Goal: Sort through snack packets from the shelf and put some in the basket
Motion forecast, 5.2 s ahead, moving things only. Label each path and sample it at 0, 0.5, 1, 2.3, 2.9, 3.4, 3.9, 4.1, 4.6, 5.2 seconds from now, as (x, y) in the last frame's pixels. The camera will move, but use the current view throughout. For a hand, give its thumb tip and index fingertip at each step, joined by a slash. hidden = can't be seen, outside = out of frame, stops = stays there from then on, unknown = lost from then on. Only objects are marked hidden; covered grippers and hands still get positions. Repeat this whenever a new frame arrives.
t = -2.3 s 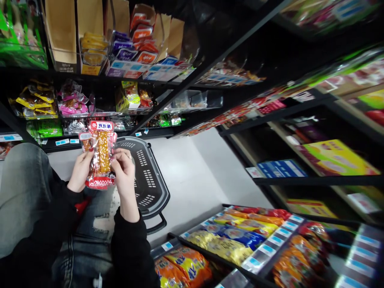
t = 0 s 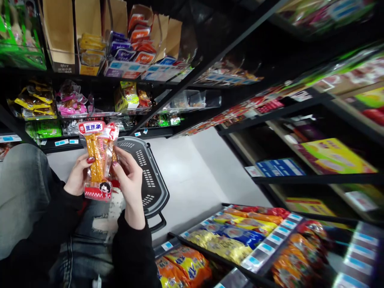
bunch of red-trimmed clear snack stick packets: (98, 158) (99, 158) (101, 155) (98, 161) (96, 158) (104, 152) (99, 151) (97, 150) (98, 154) (103, 162)
left hand: (95, 160)/(98, 154) (95, 158)/(99, 155) (101, 156)/(101, 155) (85, 157)/(89, 155) (96, 158)/(94, 158) (104, 158)/(94, 131) (95, 152)/(87, 140) (95, 153)/(68, 136) (99, 157)/(99, 147) (102, 160)/(100, 149)
right hand: (114, 162)/(114, 147) (106, 172)/(113, 164) unknown

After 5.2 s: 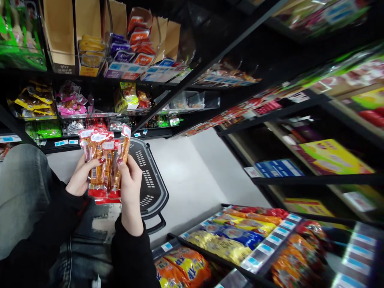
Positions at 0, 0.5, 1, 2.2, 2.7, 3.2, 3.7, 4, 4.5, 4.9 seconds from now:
bunch of red-trimmed clear snack stick packets: (103, 162) (99, 163) (102, 163) (95, 157) (106, 162) (106, 161) (101, 159) (93, 157) stops
left hand: (102, 160)/(100, 150) (96, 158)/(101, 154) (98, 157)/(102, 153) (96, 159)/(98, 147) (100, 163)/(105, 153) (102, 164)/(104, 156) (103, 162)/(106, 153) (92, 157)/(98, 150) (90, 159)/(97, 152) (88, 159)/(96, 152)
right hand: (120, 159)/(114, 156) (137, 155)/(125, 148) (114, 158)/(110, 160) (134, 154)/(121, 154) unknown

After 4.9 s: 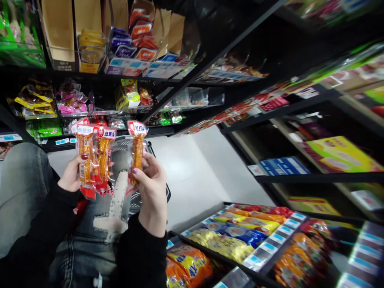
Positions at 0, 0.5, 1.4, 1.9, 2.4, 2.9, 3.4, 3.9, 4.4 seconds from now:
bunch of red-trimmed clear snack stick packets: (94, 158) (102, 158) (98, 154) (92, 153) (93, 154) (102, 158) (103, 162) (99, 157) (91, 160)
left hand: (89, 157)/(96, 151) (93, 160)/(99, 149) (94, 148)/(105, 149) (87, 142)/(95, 143) (87, 143)/(97, 149) (89, 144)/(104, 147) (100, 151)/(113, 154) (105, 155)/(106, 158) (91, 144)/(91, 155)
right hand: (134, 167)/(138, 155) (121, 161)/(125, 152) (102, 169)/(107, 174) (145, 162)/(143, 164) (136, 160)/(147, 147) (121, 158)/(122, 147) (125, 160)/(126, 161) (101, 171)/(112, 175) (145, 169)/(150, 165)

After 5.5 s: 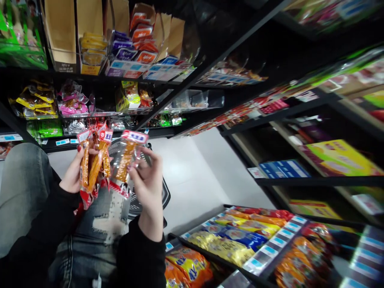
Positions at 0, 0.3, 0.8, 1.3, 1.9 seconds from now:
bunch of red-trimmed clear snack stick packets: (95, 162) (101, 164) (100, 158) (98, 160) (109, 163)
left hand: (85, 144)/(96, 153) (90, 149)/(99, 153) (85, 146)/(107, 151) (101, 155)/(102, 143) (109, 159)/(86, 128)
right hand: (130, 165)/(142, 150) (120, 161)/(120, 149) (98, 172)/(103, 171) (140, 164)/(144, 154) (121, 159)/(122, 155)

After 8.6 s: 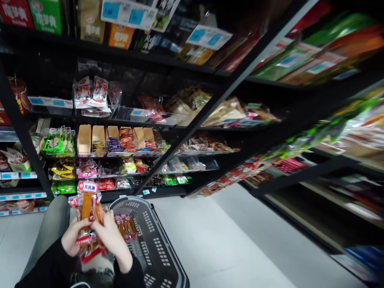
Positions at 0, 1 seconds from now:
left hand: (93, 217)/(92, 205) (90, 222)/(84, 211)
right hand: (92, 220)/(89, 212) (100, 231)/(98, 209)

